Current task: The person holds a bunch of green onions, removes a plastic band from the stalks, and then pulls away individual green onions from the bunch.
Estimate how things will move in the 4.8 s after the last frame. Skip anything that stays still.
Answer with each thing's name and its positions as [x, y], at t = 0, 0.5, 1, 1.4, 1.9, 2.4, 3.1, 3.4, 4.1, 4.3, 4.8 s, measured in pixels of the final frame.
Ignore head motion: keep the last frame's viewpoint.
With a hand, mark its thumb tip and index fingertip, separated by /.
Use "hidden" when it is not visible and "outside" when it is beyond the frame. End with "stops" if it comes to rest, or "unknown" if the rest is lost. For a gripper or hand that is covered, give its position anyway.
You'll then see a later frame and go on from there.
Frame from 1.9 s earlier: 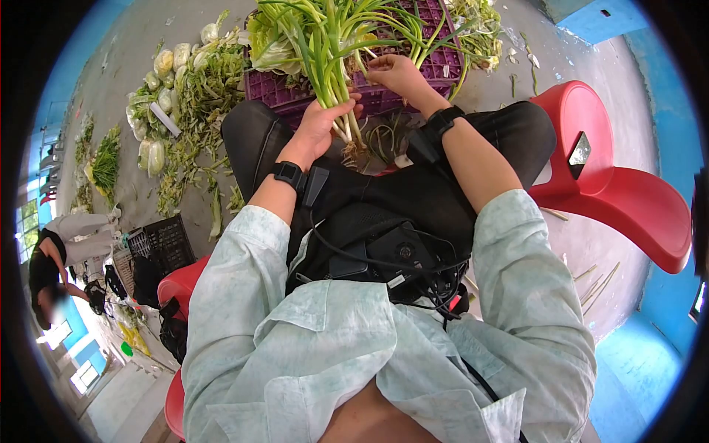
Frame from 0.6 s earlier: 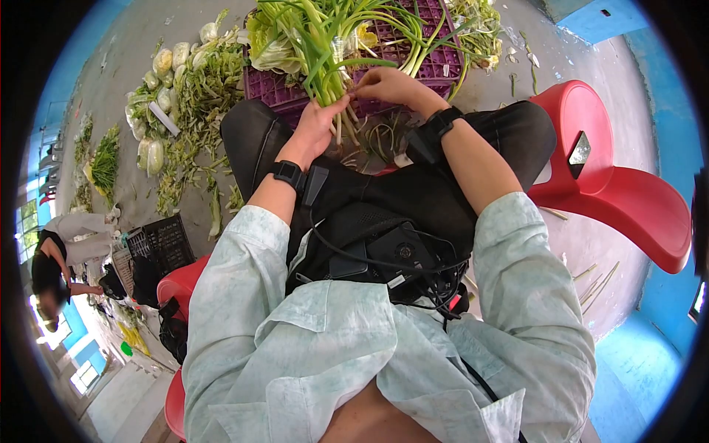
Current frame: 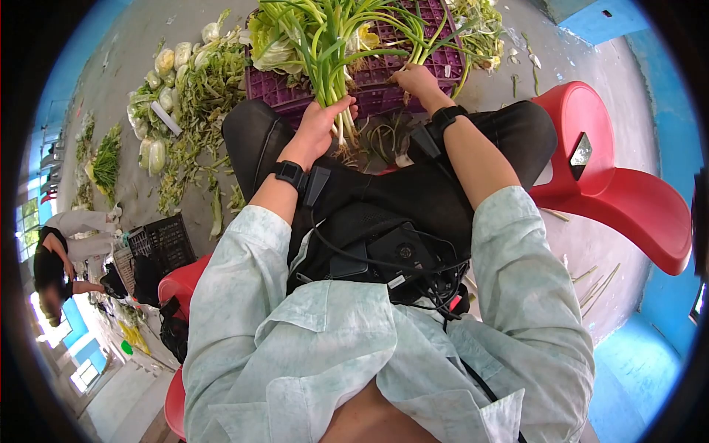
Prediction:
bunch of green onions: [329, 75] [330, 76] [331, 76] [324, 77] [327, 76] [331, 76] [348, 74] [338, 76] stops
single green onion: [415, 53] [412, 58] [402, 54] [357, 70] [353, 80] [345, 85] hidden hidden hidden hidden hidden
right hand: [395, 77]/[403, 72] [397, 68]/[398, 74] [397, 54]/[397, 54] [344, 90]/[348, 87] [344, 112]/[357, 98] [340, 95]/[352, 81] [343, 93]/[353, 74] [377, 60]/[376, 58] [388, 76]/[397, 78] [390, 74]/[401, 79] [409, 56]/[404, 62]

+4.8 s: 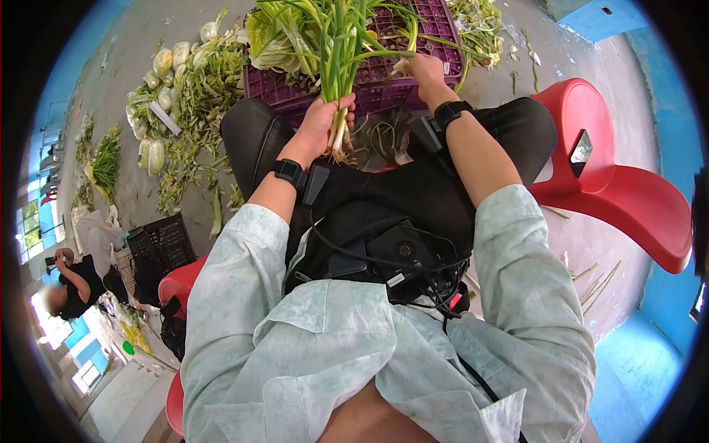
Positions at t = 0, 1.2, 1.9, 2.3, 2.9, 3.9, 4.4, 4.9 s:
single green onion: [411, 48] [355, 72] [342, 79] hidden hidden hidden hidden hidden
single green onion: [411, 53] [411, 53] [411, 53] [410, 52] [386, 48] [357, 62] [360, 75] [348, 83]
left hand: [353, 96]/[351, 98] [341, 90]/[344, 84] [348, 96]/[348, 96] [353, 95]/[353, 96] [346, 92]/[346, 95] [340, 86]/[349, 88] [344, 92]/[352, 97] [345, 95]/[350, 92]
right hand: [407, 53]/[403, 59] [348, 113]/[360, 103] [351, 93]/[362, 89] [384, 79]/[388, 73] [377, 57]/[384, 60] [352, 97]/[351, 85] [353, 131]/[355, 117] [347, 115]/[358, 104]

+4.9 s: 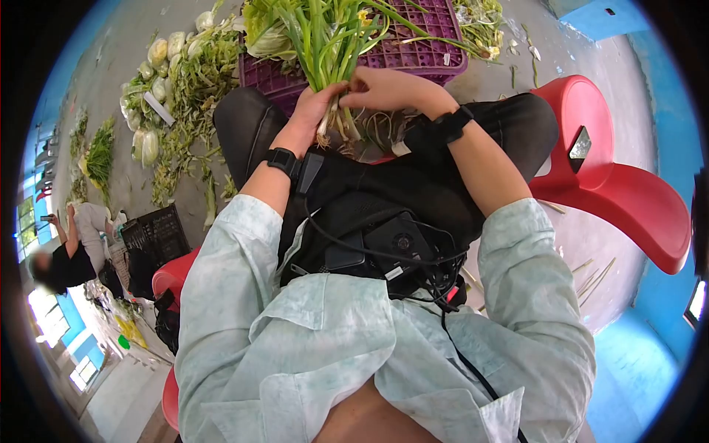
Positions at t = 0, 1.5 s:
left hand: [343, 83]/[348, 80] [355, 92]/[358, 91]
right hand: [345, 104]/[357, 92] [414, 60]/[413, 47]

